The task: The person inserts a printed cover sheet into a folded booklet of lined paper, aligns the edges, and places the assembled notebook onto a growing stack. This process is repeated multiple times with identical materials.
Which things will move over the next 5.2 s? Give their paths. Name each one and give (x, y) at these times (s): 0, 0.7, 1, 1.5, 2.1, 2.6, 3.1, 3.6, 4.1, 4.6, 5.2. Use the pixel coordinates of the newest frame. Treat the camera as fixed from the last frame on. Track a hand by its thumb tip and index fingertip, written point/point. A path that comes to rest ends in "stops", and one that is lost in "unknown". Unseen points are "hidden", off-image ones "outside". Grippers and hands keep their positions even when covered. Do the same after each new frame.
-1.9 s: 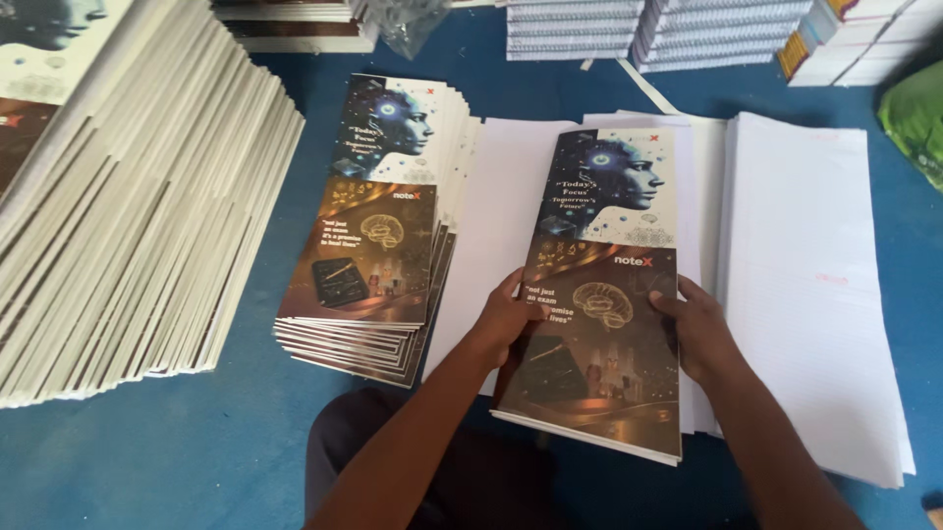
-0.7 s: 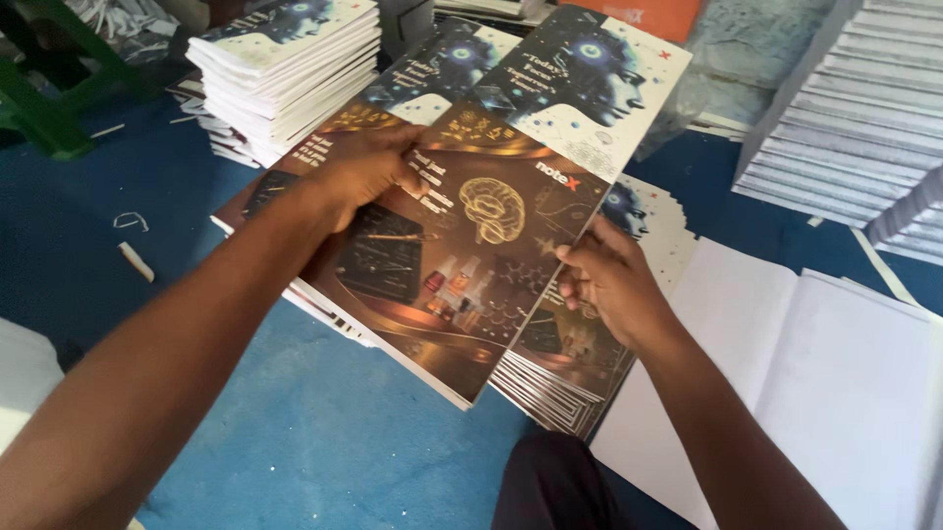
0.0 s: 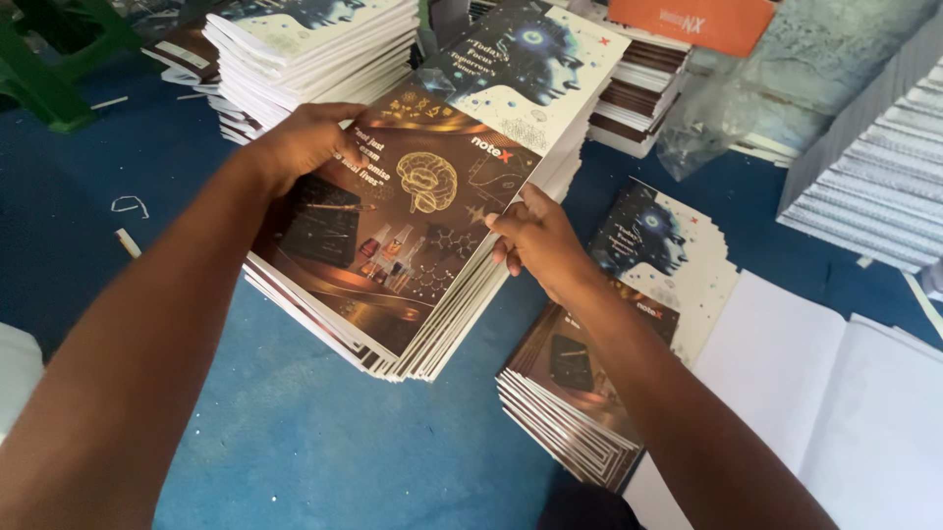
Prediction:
assembled noteX notebook: (449, 158) (435, 155) (431, 154) (433, 159) (435, 167) (433, 170) (435, 170) (433, 159) (418, 150) stops
left hand: (366, 162)/(378, 116) (355, 150)/(357, 151) (363, 147)/(356, 149) (381, 128)/(373, 140) (396, 136)/(371, 115) (390, 144)/(392, 115) (407, 158)/(419, 140) (422, 157)/(422, 131) (601, 217)/(607, 201) (683, 412)/(679, 392) (641, 444)/(618, 418)
right hand: (490, 217)/(491, 197) (471, 208)/(471, 199) (465, 209)/(468, 202) (466, 211)/(519, 186) (458, 217)/(514, 185) (458, 229)/(494, 173) (462, 222)/(486, 171) (638, 319)/(645, 283) (774, 431)/(786, 398) outside/(840, 527) outside

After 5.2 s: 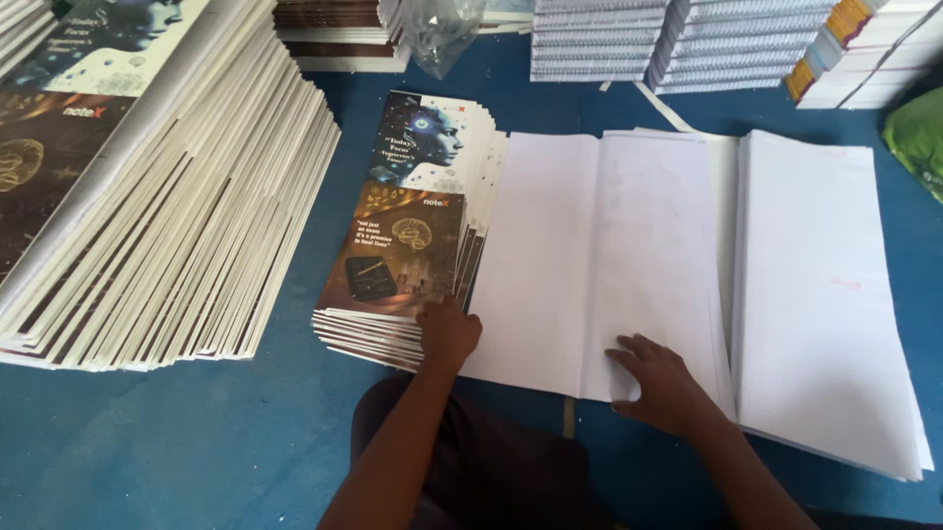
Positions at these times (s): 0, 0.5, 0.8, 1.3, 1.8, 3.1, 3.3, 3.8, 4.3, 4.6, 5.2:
white folded index sheet: (592, 265) (592, 265) (596, 257) (596, 259) (601, 259) (605, 259) (602, 260) (601, 261) (598, 261) (595, 261) (604, 250)
folded booklet of lined paper: (818, 291) (818, 291) (818, 291) (818, 291) (818, 291) (817, 287) (808, 290) (808, 292) (803, 287) (804, 275) (684, 277)
left hand: (470, 318)/(449, 307) (478, 324)/(453, 313) (478, 320)/(461, 314) (504, 316)/(496, 323) (510, 303)/(492, 312) (507, 306)/(493, 311) (505, 307)/(491, 311) (501, 308)/(487, 312) (499, 305)/(499, 290) (493, 289)/(502, 275) (604, 311)/(616, 290)
right hand: (617, 411)/(611, 350) (626, 403)/(620, 348) (627, 401)/(622, 348) (621, 407)/(625, 347) (703, 342)/(739, 316) (719, 340)/(756, 339) (780, 324)/(842, 322) (811, 343)/(883, 364) (841, 315)/(861, 313) (841, 290)/(857, 270) (717, 296)/(723, 282)

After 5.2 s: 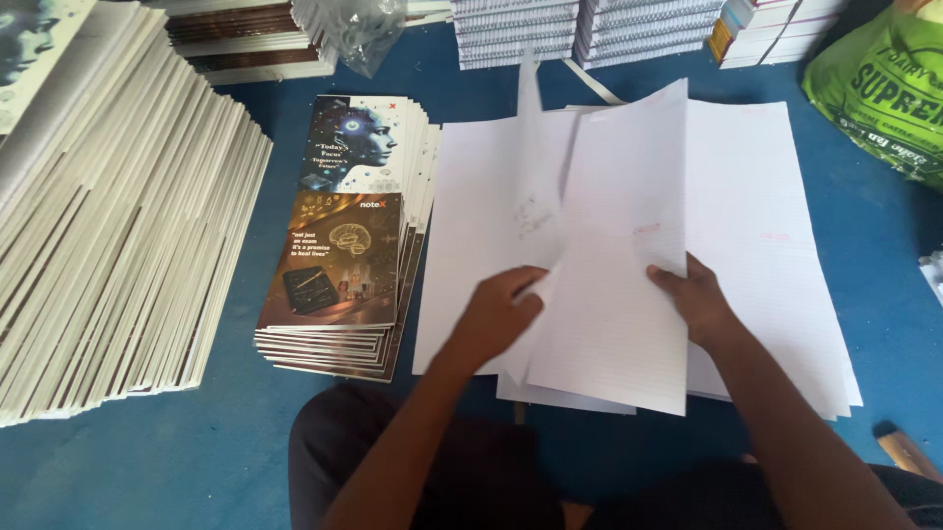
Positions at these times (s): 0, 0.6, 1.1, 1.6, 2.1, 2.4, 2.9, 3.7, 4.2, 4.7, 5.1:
white folded index sheet: (536, 236) (563, 267) (563, 258) (570, 249) (575, 248) (575, 250) (574, 250) (570, 250) (569, 248) (566, 251) (581, 240)
folded booklet of lined paper: (622, 253) (634, 251) (627, 230) (632, 239) (636, 231) (635, 231) (632, 232) (630, 231) (629, 229) (628, 239) (659, 254)
left hand: (536, 298)/(548, 275) (506, 282)/(486, 269) (506, 255)/(501, 245) (511, 247)/(508, 225) (515, 255)/(502, 228) (516, 258)/(502, 228) (515, 259)/(504, 229) (500, 243)/(512, 240) (515, 244)/(521, 244) (524, 243)/(527, 239) (528, 230)/(534, 226)
right hand: (650, 269)/(657, 254) (618, 280)/(619, 268) (619, 275)/(616, 260) (610, 273)/(611, 259) (609, 272)/(607, 258) (609, 273)/(609, 257) (607, 275)/(609, 256) (608, 272)/(605, 256) (609, 278)/(606, 260) (603, 282)/(599, 262) (636, 259)/(614, 253)

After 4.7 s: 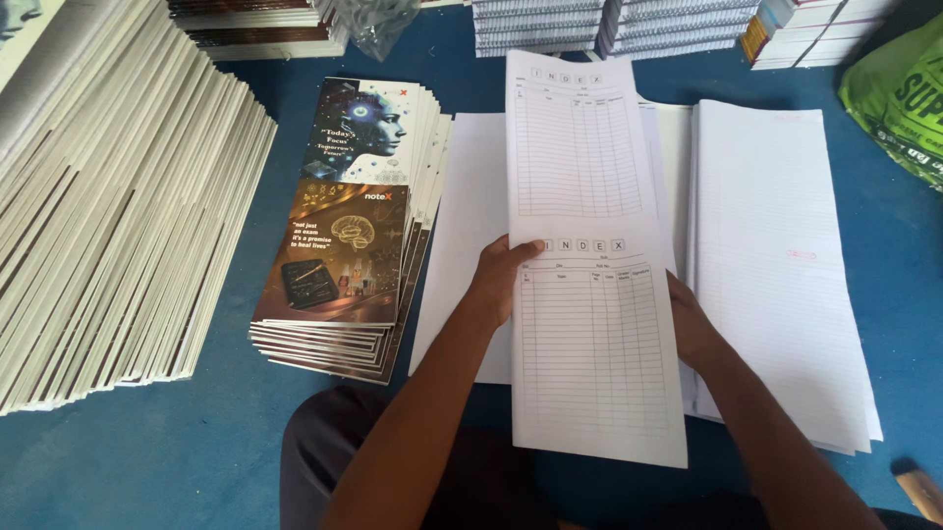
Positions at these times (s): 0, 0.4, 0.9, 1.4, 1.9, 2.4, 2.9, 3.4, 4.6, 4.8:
white folded index sheet: (586, 255) (603, 245) (603, 248) (590, 269) (589, 292) (604, 285) (605, 280) (615, 280) (622, 274) (641, 262)
folded booklet of lined paper: (654, 247) (686, 265) (680, 356) (652, 270) (648, 283) (660, 274) (661, 270) (667, 274) (673, 267) (693, 255)
printed noteX cover sheet: (349, 194) (349, 194) (349, 194) (349, 194) (349, 194) (349, 194) (349, 194) (349, 194) (440, 196) (486, 227)
left hand: (543, 245)/(545, 240) (549, 232)/(554, 228) (549, 235)/(555, 229) (549, 251)/(553, 247) (546, 278)/(541, 282) (554, 322)/(554, 318) (551, 315)/(550, 314) (395, 276)/(355, 256) (453, 276)/(450, 283) (506, 303)/(498, 301)
right hand: (624, 289)/(619, 268) (659, 267)/(635, 260) (740, 235)/(646, 258) (625, 284)/(636, 279) (625, 296)/(628, 290) (637, 288)/(643, 290) (636, 294)/(646, 277) (646, 293)/(654, 284) (657, 288)/(668, 276) (676, 278)/(684, 266)

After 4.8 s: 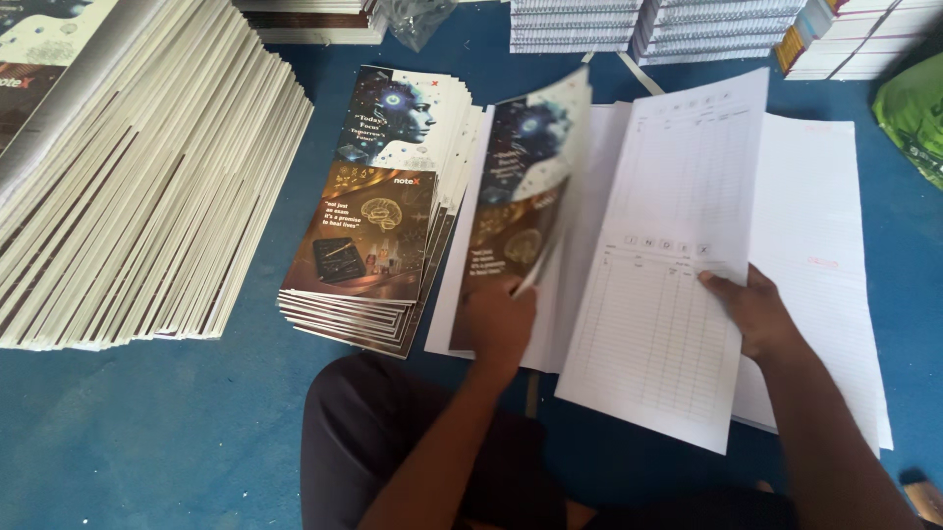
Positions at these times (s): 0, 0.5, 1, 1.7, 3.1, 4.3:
white folded index sheet: (666, 258) (717, 246) (676, 256) (739, 186) hidden hidden
folded booklet of lined paper: (719, 253) (774, 244) (722, 251) (656, 437) hidden hidden
printed noteX cover sheet: (516, 213) (547, 224) (559, 226) (645, 250) (642, 238) (640, 234)
left hand: (530, 290)/(522, 287) (577, 299)/(572, 309) (590, 320)/(589, 312) (682, 382)/(670, 364) (570, 234)/(557, 203) (567, 236)/(554, 204)
right hand: (700, 275)/(709, 265) (753, 265)/(761, 253) (695, 271)/(700, 261) (681, 287)/(678, 266) (690, 276)/(683, 263) (681, 283)/(676, 268)

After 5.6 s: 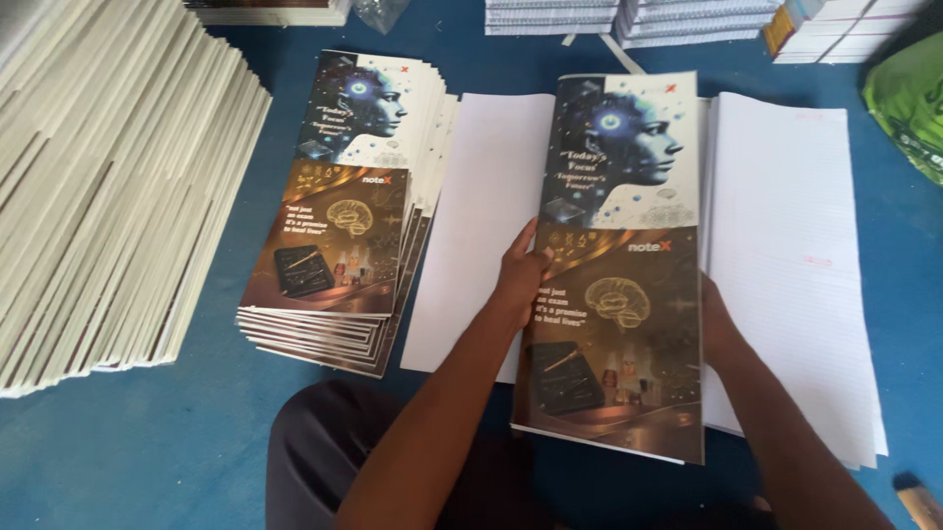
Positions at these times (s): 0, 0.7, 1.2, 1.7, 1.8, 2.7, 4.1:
printed noteX cover sheet: (616, 253) (600, 263) (600, 263) (573, 245) (561, 238) (69, 124) outside
left hand: (549, 253)/(538, 221) (540, 259)/(528, 234) (548, 294)/(532, 257) (508, 274)/(490, 220) (491, 260)/(483, 205) outside outside
right hand: (667, 285)/(656, 274) (653, 272)/(637, 282) (645, 287)/(640, 272) (612, 277)/(610, 265) (606, 272)/(599, 261) (167, 161)/(160, 144) outside/(14, 165)

